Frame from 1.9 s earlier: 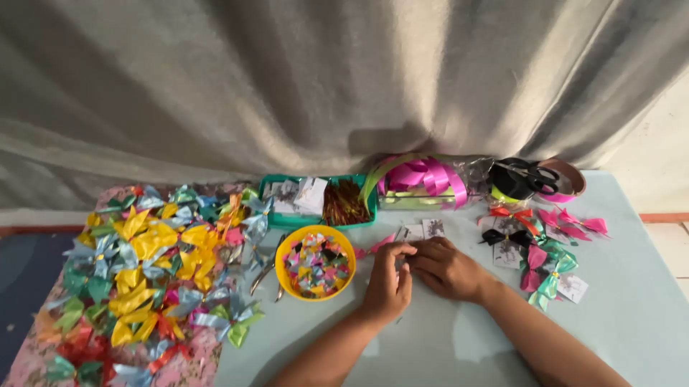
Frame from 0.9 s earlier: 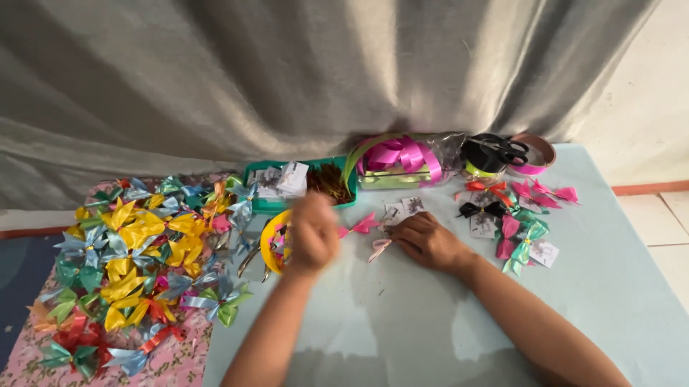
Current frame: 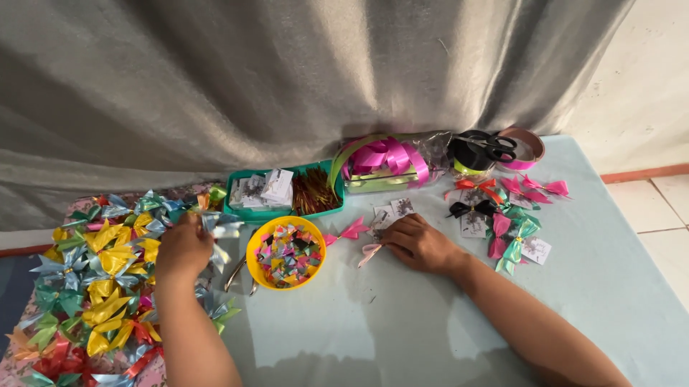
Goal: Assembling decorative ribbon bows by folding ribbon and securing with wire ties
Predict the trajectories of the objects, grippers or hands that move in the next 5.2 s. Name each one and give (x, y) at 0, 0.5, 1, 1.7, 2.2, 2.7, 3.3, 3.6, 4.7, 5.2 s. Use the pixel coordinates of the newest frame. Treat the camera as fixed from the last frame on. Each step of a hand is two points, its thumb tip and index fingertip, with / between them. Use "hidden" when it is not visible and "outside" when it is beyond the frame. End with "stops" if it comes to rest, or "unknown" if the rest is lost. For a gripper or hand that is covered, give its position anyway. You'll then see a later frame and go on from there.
light blue ribbon bow: (217, 228) (325, 216) (380, 229) (378, 238) (387, 234) (395, 250) (377, 229) (377, 232) (383, 238) (370, 227)
left hand: (215, 235)/(202, 235) (327, 221)/(315, 195) (378, 241)/(375, 225) (376, 245)/(380, 230) (371, 247)/(381, 233) (377, 255)/(382, 242) (374, 235)/(368, 230) (381, 241)/(374, 233) (378, 233)/(377, 232) (367, 229)/(366, 225)
right hand: (384, 244)/(382, 242) (385, 244)/(384, 232) (389, 243)/(392, 230) (385, 243)/(383, 234) (383, 238)/(383, 232) (390, 239)/(386, 244) (390, 242)/(386, 242) (383, 250)/(372, 233) (389, 242)/(390, 234) (394, 240)/(392, 209)

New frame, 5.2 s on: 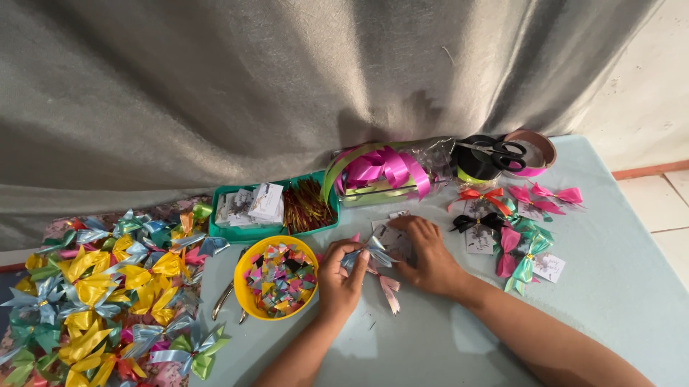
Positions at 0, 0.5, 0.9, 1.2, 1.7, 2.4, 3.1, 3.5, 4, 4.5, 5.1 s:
light blue ribbon bow: (367, 250) (360, 248) (360, 250) (353, 249) (359, 251) (363, 247) (377, 252) (382, 254) (381, 256) (384, 256) (376, 264)
pale pink ribbon bow: (386, 286) (386, 286) (386, 286) (381, 282) (412, 224) stops
printed card in clear sachet: (388, 235) (392, 244) (395, 239) (386, 236) (386, 236) (399, 235) (397, 264) (399, 265) (398, 269) (399, 268) (391, 260)
left hand: (364, 253)/(363, 248) (358, 252)/(355, 250) (359, 255)/(355, 253) (355, 254)/(349, 253) (360, 257)/(354, 257) (360, 249)/(366, 242) (371, 257)/(368, 248) (375, 259)/(376, 251) (372, 257)/(371, 250) (373, 259)/(375, 252) (373, 259)/(372, 257)
right hand: (394, 262)/(391, 227) (382, 264)/(392, 238) (404, 244)/(404, 246) (389, 304)/(383, 298) (427, 223)/(427, 225) (409, 239)/(410, 226) (387, 264)/(385, 249) (397, 258)/(391, 252) (401, 262)/(390, 261) (398, 260)/(397, 266) (390, 270)/(397, 276)

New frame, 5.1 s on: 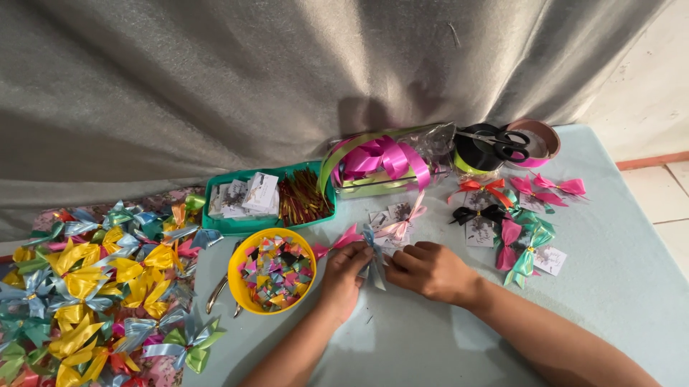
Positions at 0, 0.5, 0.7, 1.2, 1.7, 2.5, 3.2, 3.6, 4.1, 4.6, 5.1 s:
light blue ribbon bow: (374, 256) (369, 251) (367, 250) (369, 245) (364, 243) (365, 243) (368, 244) (379, 250) (383, 248) (378, 257) (380, 256)
printed card in clear sachet: (390, 253) (388, 247) (389, 247) (387, 242) (397, 247) (391, 249) (388, 248) (389, 249) (394, 253) (393, 260) (397, 269)
left hand: (370, 251)/(370, 249) (367, 253)/(372, 249) (366, 254)/(374, 248) (371, 249)/(375, 243) (360, 242)/(364, 234) (362, 243)/(364, 234) (367, 244)/(368, 239) (375, 249)/(372, 242) (376, 254)/(376, 249) stops
right hand: (389, 263)/(396, 269) (394, 258)/(388, 256) (392, 260)/(394, 262) (402, 249)/(392, 243) (401, 242)/(391, 232) (401, 239)/(386, 231) (400, 245)/(392, 233) (391, 255)/(387, 250) (404, 256)/(391, 245) (397, 259)/(376, 260) (394, 264)/(382, 266)

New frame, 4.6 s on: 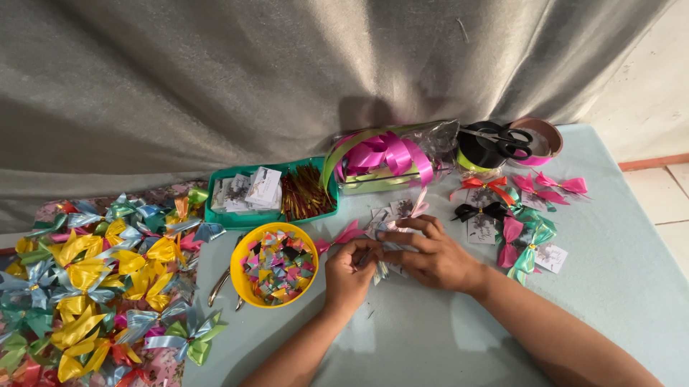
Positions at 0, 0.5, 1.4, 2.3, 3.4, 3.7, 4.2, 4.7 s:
light blue ribbon bow: (380, 254) (382, 252) (385, 250) (383, 248) (379, 265) (379, 275) (379, 276) (387, 257)
left hand: (376, 254)/(376, 246) (380, 255)/(379, 246) (380, 252)/(377, 245) (373, 245)/(375, 249) (375, 253)/(379, 248) (380, 256)/(382, 263) (378, 256)/(383, 265) (380, 254)/(380, 251)
right hand: (399, 256)/(378, 256) (397, 260)/(384, 262) (388, 252)/(398, 225) (390, 255)/(388, 246) (386, 260)/(386, 255) (390, 265)/(393, 269) (390, 267)/(393, 275) (394, 259)/(392, 251)

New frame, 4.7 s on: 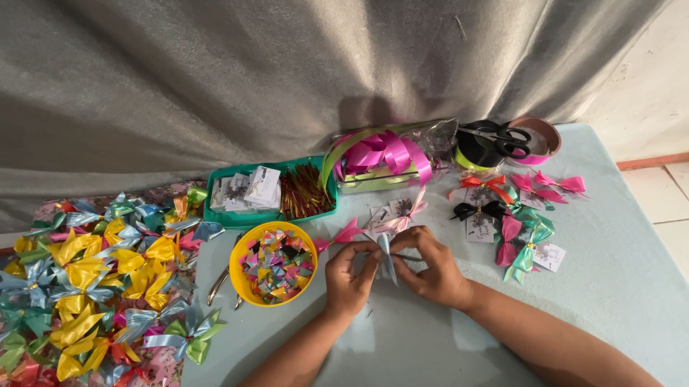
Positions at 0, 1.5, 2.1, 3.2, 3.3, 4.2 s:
printed card in clear sachet: (406, 257) (403, 242) (404, 238) (404, 244) (404, 244) (394, 245)
right hand: (392, 258)/(390, 249) (394, 246)/(394, 229) (390, 244)/(391, 226) (389, 248)/(388, 235) (391, 248)/(389, 235) (392, 253)/(385, 228)

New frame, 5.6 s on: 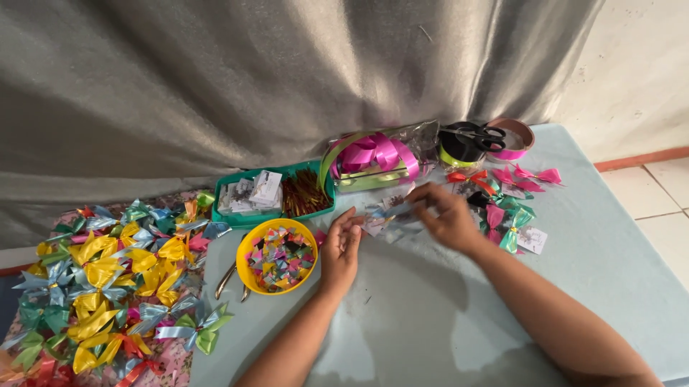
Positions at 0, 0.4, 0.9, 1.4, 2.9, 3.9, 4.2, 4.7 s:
light blue ribbon bow: (390, 213) (497, 175) (546, 199) (540, 206) stops
pale pink ribbon bow: (401, 207) (401, 207) (401, 207) (401, 207) (383, 210) (378, 207) stops
hot pink ribbon bow: (321, 236) (321, 236) (321, 236) (342, 231) (363, 241) (374, 241) (373, 239) (379, 243)
printed card in clear sachet: (409, 211) (517, 169) (570, 203) (559, 218) stops
left hand: (357, 227)/(353, 209) (361, 231)/(361, 215) (363, 233)/(363, 220) (350, 233)/(349, 219) (367, 240)/(365, 229) (380, 240)/(379, 236) (372, 237)/(372, 239) (375, 238)/(374, 238)
right hand: (415, 211)/(407, 201) (525, 156)/(516, 157) (590, 190)/(579, 187) (547, 162)/(548, 152) (391, 231)/(384, 208) (388, 240)/(386, 234) (384, 244)/(383, 228) (386, 244)/(383, 234)

